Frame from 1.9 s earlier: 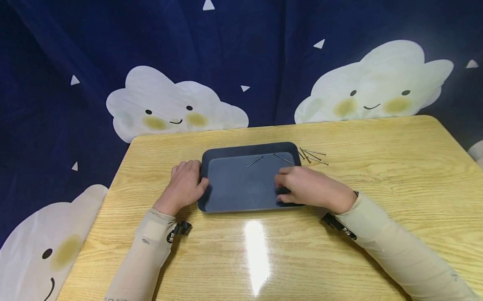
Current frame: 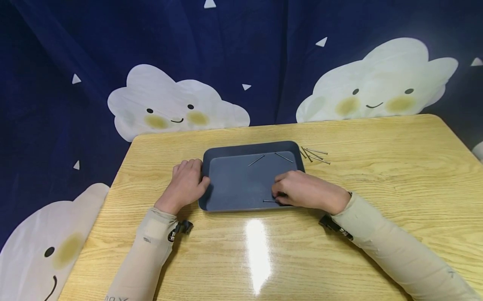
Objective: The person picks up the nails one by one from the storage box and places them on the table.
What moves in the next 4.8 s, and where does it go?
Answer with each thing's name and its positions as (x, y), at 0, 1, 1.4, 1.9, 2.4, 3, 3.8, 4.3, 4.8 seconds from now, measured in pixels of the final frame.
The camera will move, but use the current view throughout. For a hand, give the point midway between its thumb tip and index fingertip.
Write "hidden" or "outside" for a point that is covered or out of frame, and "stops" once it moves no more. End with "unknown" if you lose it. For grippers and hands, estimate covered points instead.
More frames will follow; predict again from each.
thin metal nail: (272, 201) (273, 201) (275, 200) (275, 199) (275, 200) (274, 198) (275, 192) hidden hidden
right hand: (280, 200) (286, 200) (289, 201) (291, 197) (291, 197) (289, 198) (288, 195) (289, 190) (293, 184)

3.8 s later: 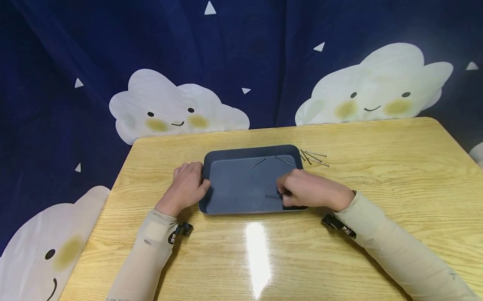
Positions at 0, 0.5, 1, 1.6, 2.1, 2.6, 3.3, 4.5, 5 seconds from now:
thin metal nail: (275, 194) hidden hidden (290, 169) (291, 158) (299, 149) (313, 140) (324, 138) (324, 141)
right hand: (288, 197) (289, 192) (292, 186) (295, 176) (303, 166) (311, 159) (320, 150) (329, 146) (330, 148)

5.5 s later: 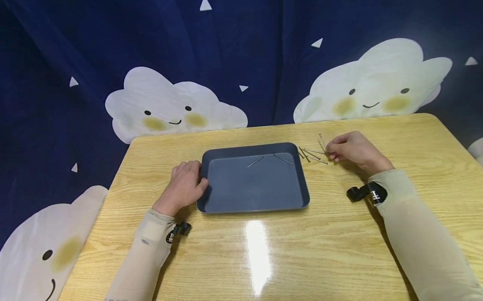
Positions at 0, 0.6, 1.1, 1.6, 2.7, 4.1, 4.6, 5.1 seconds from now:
right hand: (327, 149) (328, 152) (329, 153) (328, 153) (324, 147) (304, 156) (292, 158) (289, 159)

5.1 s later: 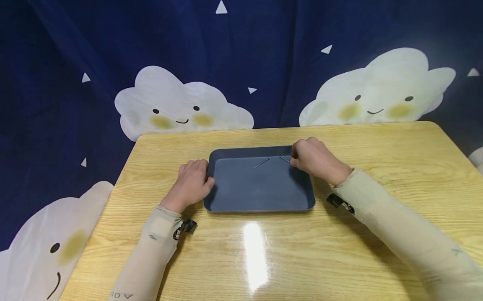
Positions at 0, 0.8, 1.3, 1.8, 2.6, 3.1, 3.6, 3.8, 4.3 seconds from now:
thin metal nail: (287, 161) (286, 161) (286, 159) (284, 160) (281, 162) (278, 158) (277, 159) (279, 158) (286, 152)
right hand: (296, 161) (298, 158) (294, 156) (292, 159) (291, 167) (286, 167) (285, 167) (287, 167) (294, 161)

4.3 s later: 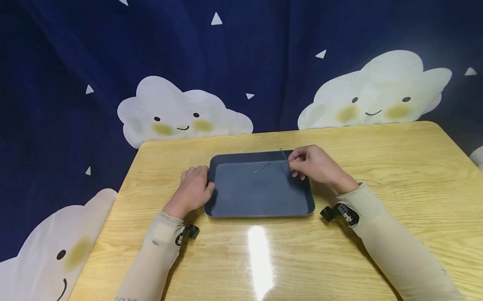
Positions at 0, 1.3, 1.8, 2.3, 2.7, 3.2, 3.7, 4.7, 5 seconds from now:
thin metal nail: (285, 156) (298, 145) (308, 144) (315, 142) (320, 141) (324, 142) (326, 145) (327, 152) (327, 152)
right hand: (292, 164) (303, 154) (313, 152) (319, 148) (323, 148) (328, 149) (331, 152) (334, 158) (334, 159)

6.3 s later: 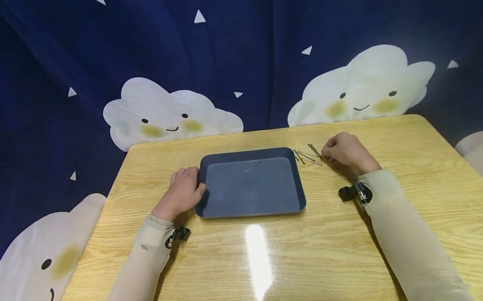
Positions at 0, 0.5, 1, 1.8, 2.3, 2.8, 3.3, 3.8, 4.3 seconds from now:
right hand: (325, 155) (323, 152) (318, 150) (309, 153) (294, 155) (284, 158) (274, 155) (270, 154) (264, 154)

